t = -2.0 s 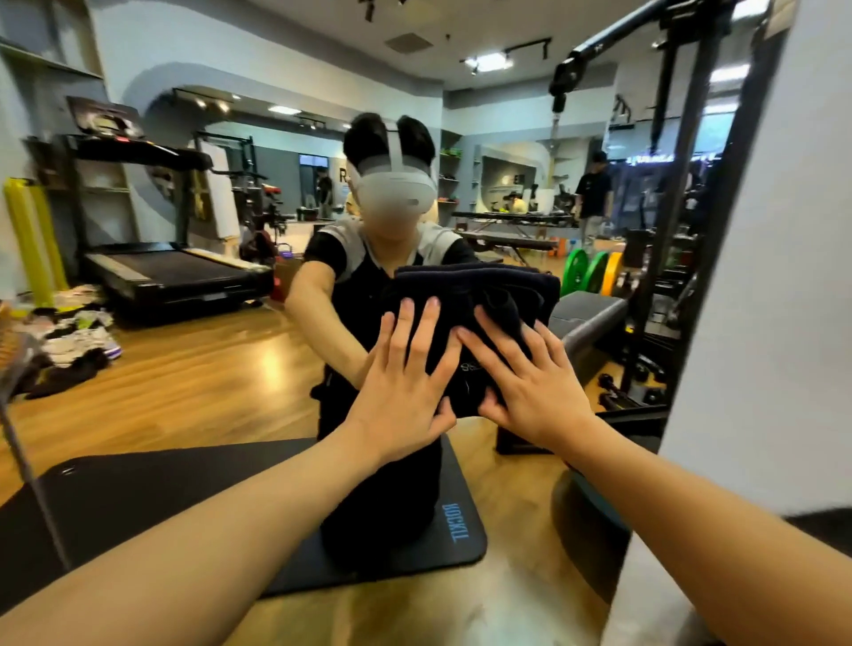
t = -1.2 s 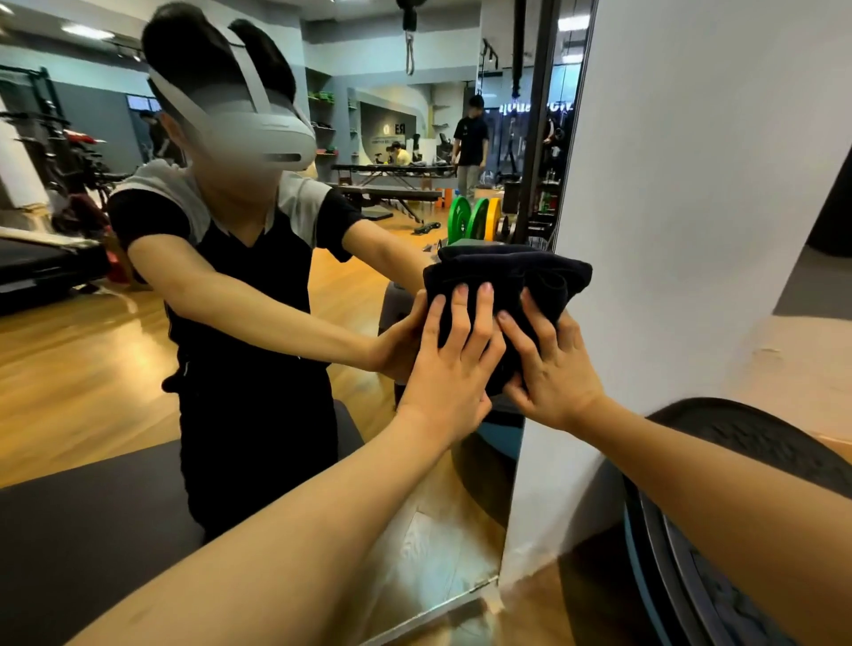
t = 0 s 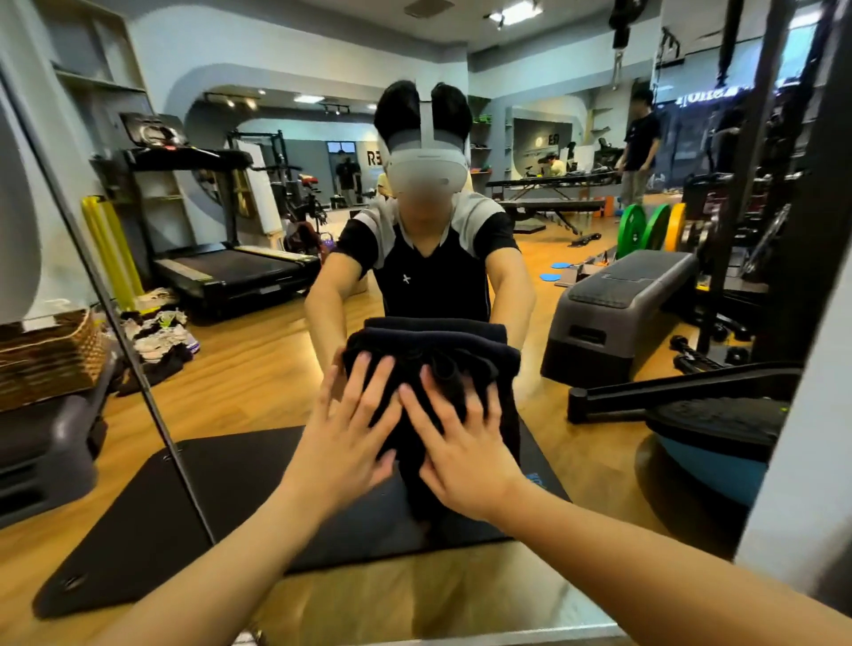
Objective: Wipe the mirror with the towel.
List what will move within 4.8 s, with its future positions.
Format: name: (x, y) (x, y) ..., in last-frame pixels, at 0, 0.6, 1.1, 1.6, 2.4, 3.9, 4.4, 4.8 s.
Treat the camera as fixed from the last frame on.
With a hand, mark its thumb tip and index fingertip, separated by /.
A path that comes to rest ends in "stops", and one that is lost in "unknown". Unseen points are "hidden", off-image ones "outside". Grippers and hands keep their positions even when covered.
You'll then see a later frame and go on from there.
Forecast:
folded dark navy towel: (430, 386) (298, 254) (451, 351) (205, 333) (239, 466) (705, 450) (739, 479) (719, 518)
left hand: (388, 442)/(396, 377) (295, 318)/(259, 229) (401, 423)/(415, 352) (174, 377)/(164, 316) (236, 512)/(213, 461) (680, 492)/(693, 450) (706, 526)/(724, 479) (681, 568)/(702, 521)
right hand: (424, 457)/(411, 383) (311, 285)/(284, 228) (458, 419)/(429, 349) (204, 394)/(177, 325) (272, 506)/(243, 473) (723, 481)/(712, 448) (745, 509)/(746, 485) (725, 543)/(721, 525)

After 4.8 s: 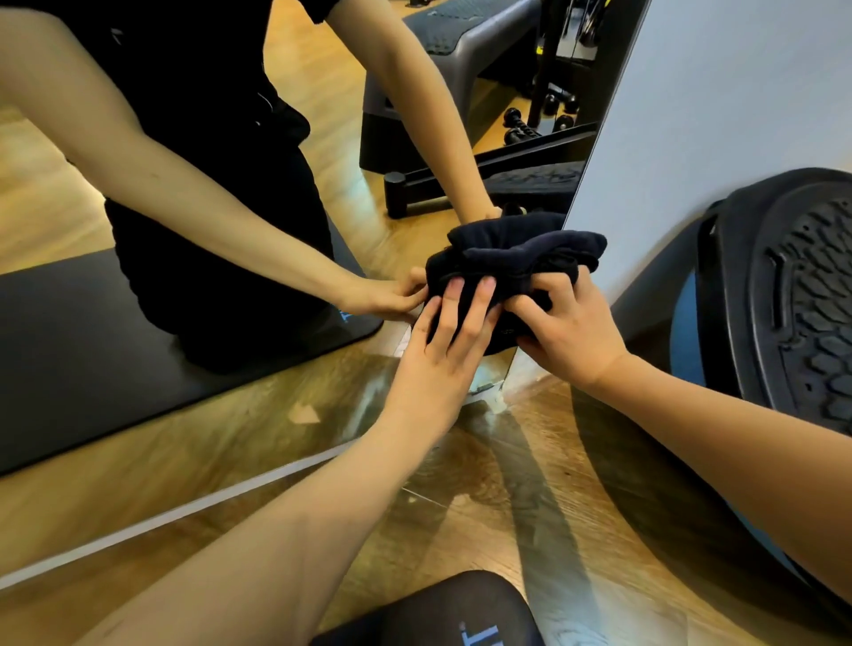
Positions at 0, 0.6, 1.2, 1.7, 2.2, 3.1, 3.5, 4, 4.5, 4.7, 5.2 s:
folded dark navy towel: (511, 282) (480, 329) (380, 373) (241, 428) (43, 498) outside outside (132, 518) (340, 437) (395, 415) (483, 376)
left hand: (464, 352)/(489, 290) (425, 395)/(451, 337) (316, 449)/(344, 386) (152, 520)/(182, 449) outside outside outside outside/(82, 563) (304, 530)/(305, 455) (370, 505)/(364, 431) (467, 466)/(461, 396)
right hand: (516, 311)/(513, 290) (482, 364)/(473, 333) (393, 398)/(375, 378) (252, 458)/(215, 441) (42, 536)/(12, 521) outside (17, 616)/outside (192, 560)/(141, 534) (394, 472)/(349, 443) (448, 454)/(406, 420) (534, 427)/(491, 380)

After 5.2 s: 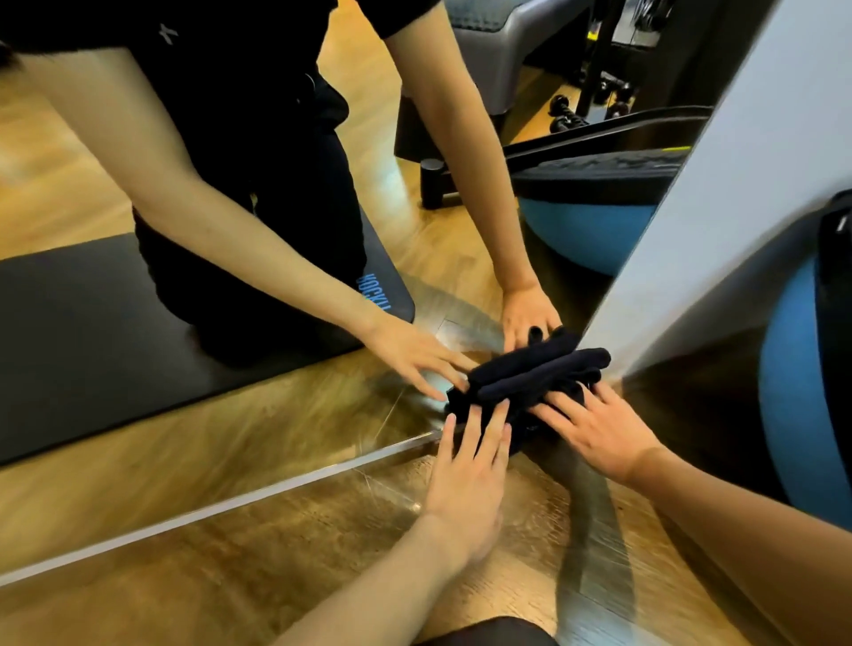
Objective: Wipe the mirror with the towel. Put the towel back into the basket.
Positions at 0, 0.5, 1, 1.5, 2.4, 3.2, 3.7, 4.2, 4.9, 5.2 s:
folded dark navy towel: (527, 389) (548, 384) (553, 386) (512, 465) hidden hidden hidden hidden hidden hidden
left hand: (506, 493)/(503, 412) (521, 474)/(538, 399) (525, 427)/(532, 404) (477, 444)/(489, 420) unknown
right hand: (584, 451)/(537, 394) (571, 431)/(555, 389) (570, 401)/(571, 346) (547, 438)/(528, 413) unknown

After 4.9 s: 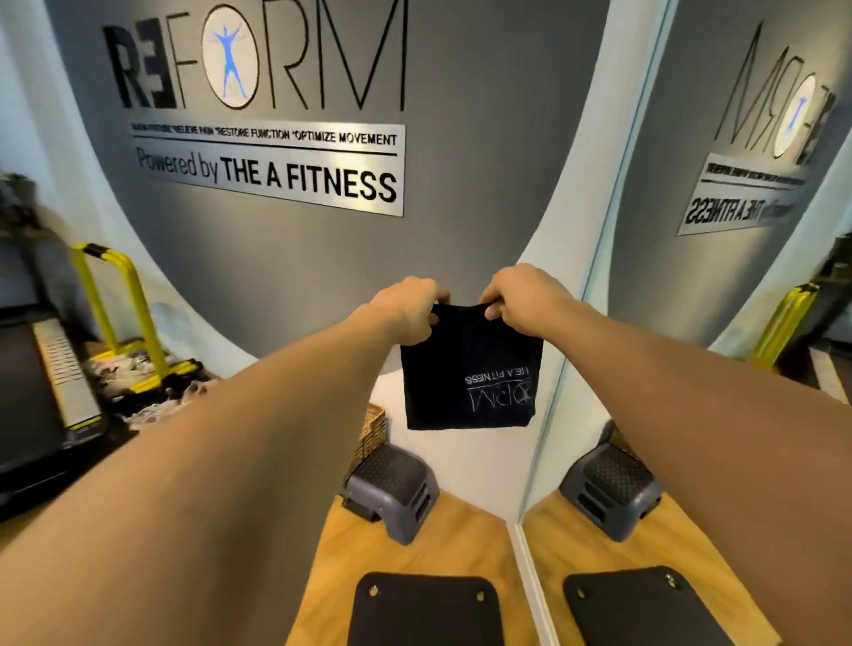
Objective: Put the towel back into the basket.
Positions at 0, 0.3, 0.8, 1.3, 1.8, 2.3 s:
folded dark navy towel: (470, 369) (393, 362) (296, 333) (312, 335) (331, 379) (322, 430)
left hand: (426, 316)/(441, 313) (357, 313)/(373, 310) (277, 303)/(288, 303) (301, 320)/(307, 321) (323, 372)/(329, 372) (320, 419)/(328, 421)
right hand: (497, 311)/(482, 311) (436, 315)/(424, 326) (324, 305)/(322, 312) (331, 322)/(329, 325) (346, 377)/(343, 377) (338, 428)/(335, 427)

